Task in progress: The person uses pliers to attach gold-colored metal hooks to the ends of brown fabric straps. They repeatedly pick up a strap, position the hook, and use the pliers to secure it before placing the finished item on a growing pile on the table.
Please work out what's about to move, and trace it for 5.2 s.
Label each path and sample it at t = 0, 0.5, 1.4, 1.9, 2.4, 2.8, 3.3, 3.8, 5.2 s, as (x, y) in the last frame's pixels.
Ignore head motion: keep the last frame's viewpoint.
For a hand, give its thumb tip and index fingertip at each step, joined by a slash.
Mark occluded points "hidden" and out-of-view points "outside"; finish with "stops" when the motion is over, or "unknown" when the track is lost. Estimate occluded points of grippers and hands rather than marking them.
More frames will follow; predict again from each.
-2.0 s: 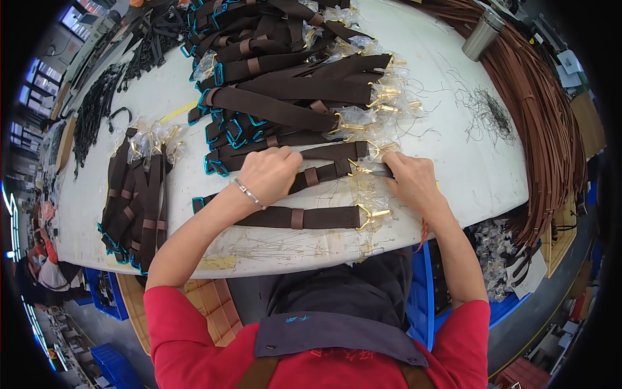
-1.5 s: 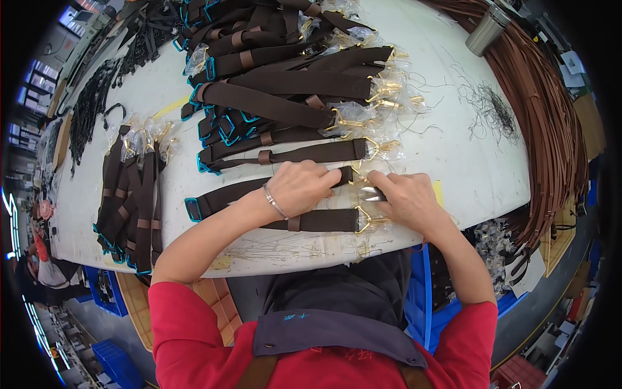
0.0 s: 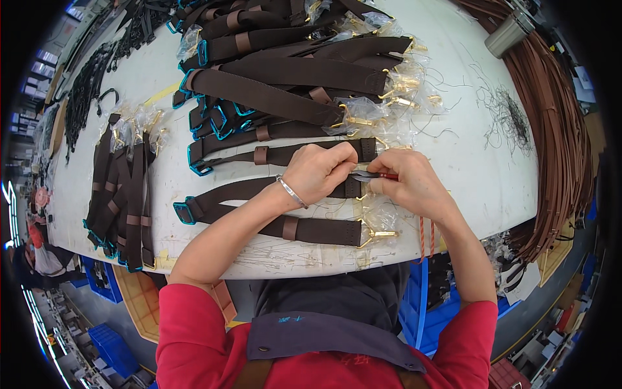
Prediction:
red-handled thread snips: (375, 176) (394, 179) (374, 179) (372, 177) (370, 175) (388, 194) (388, 201) (368, 196) (363, 199)
left hand: (347, 165)/(348, 163) (350, 165)/(350, 163) (349, 164)/(349, 163) (346, 156)/(343, 156) (347, 157)/(341, 159) (380, 133)/(374, 137) (341, 192)/(349, 180) (348, 184)/(354, 179) (341, 188)/(339, 184)
right hand: (374, 186)/(376, 172) (392, 187)/(391, 173) (377, 185)/(377, 176) (376, 185)/(375, 175) (371, 183)/(371, 174) (392, 205)/(391, 190) (388, 211)/(389, 197) (374, 207)/(378, 196) (369, 207)/(372, 200)

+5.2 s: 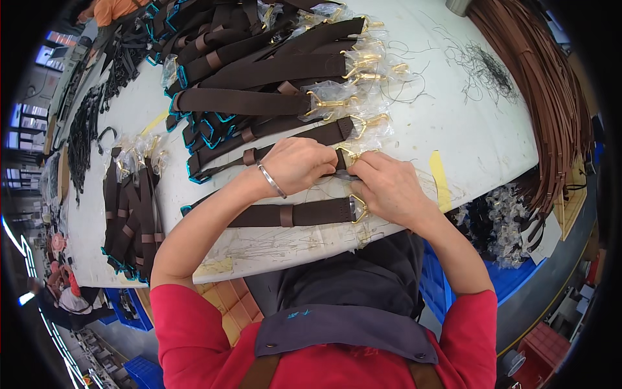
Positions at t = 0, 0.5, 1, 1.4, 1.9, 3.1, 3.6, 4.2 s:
red-handled thread snips: (352, 176) (350, 177) (382, 155) (371, 163) (367, 143) (354, 171) (354, 176) (354, 178)
left hand: (330, 170)/(327, 168) (333, 146)/(331, 142) (269, 176)/(280, 163) (271, 175)/(277, 164) (321, 160)/(329, 149) stops
right hand: (360, 183)/(361, 176) (361, 185)/(358, 176) (379, 164)/(380, 150) (373, 172)/(377, 158) (366, 151)/(368, 142) (358, 181)/(365, 169) (356, 183)/(360, 174) (356, 187)/(358, 173)

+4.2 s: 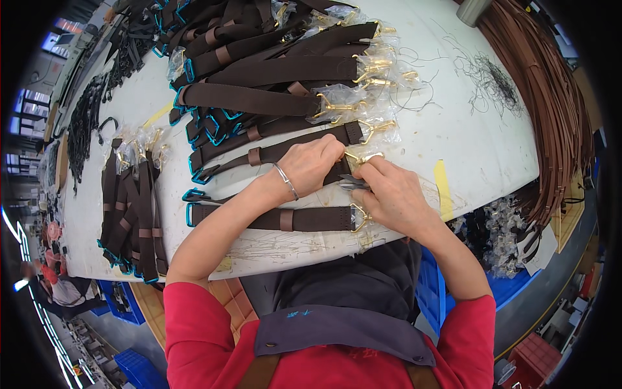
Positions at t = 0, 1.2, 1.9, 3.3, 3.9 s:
red-handled thread snips: (359, 183) (355, 185) (361, 181) (365, 159) (357, 152)
right hand: (360, 191)/(363, 178) (357, 196)/(363, 187) (364, 191)/(369, 179) (369, 166)/(371, 154) (362, 160)/(356, 147)

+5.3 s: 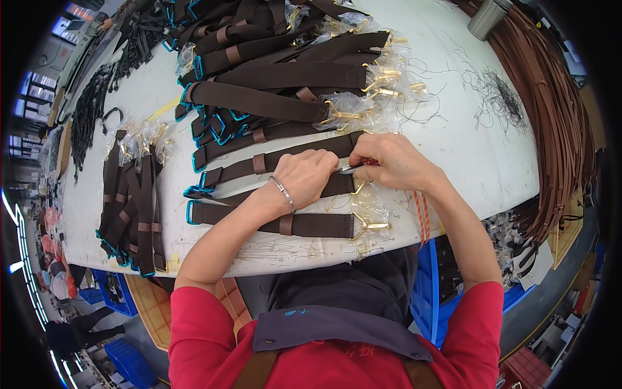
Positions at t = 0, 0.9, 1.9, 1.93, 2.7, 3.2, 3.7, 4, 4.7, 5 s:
red-handled thread snips: (358, 166) (375, 184) (357, 182) (358, 183) (390, 165) (410, 155) (422, 171) (420, 181) (409, 137) (411, 144)
brown strap with gold hook and blue buckle: (279, 193) (277, 187) (279, 189) (279, 188) (279, 179) (280, 165) (284, 187) (289, 204) (289, 216) (289, 216)
left hand: (327, 172)/(330, 166) (324, 153)/(322, 150) (340, 175)/(338, 175) (341, 175)/(338, 175) (301, 192)/(304, 164) (275, 182)/(283, 159) (235, 211)/(238, 183) (248, 233)/(246, 195) (329, 169)/(325, 149) (358, 158)/(356, 144)
right hand: (361, 174)/(359, 164) (379, 197)/(382, 182) (368, 191)/(367, 183) (368, 191)/(368, 183) (379, 173)/(385, 174) (391, 153)/(399, 159) (404, 171)/(408, 179) (400, 189)/(405, 199) (402, 145)/(412, 142) (408, 155)/(413, 155)

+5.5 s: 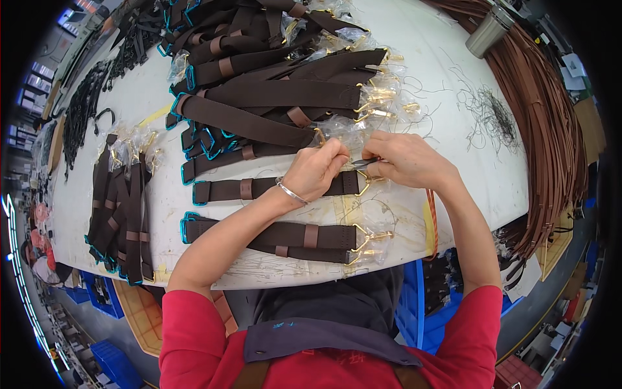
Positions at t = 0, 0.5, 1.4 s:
right hand: (370, 171)/(374, 159) (368, 176)/(368, 165) (365, 180)/(363, 166)

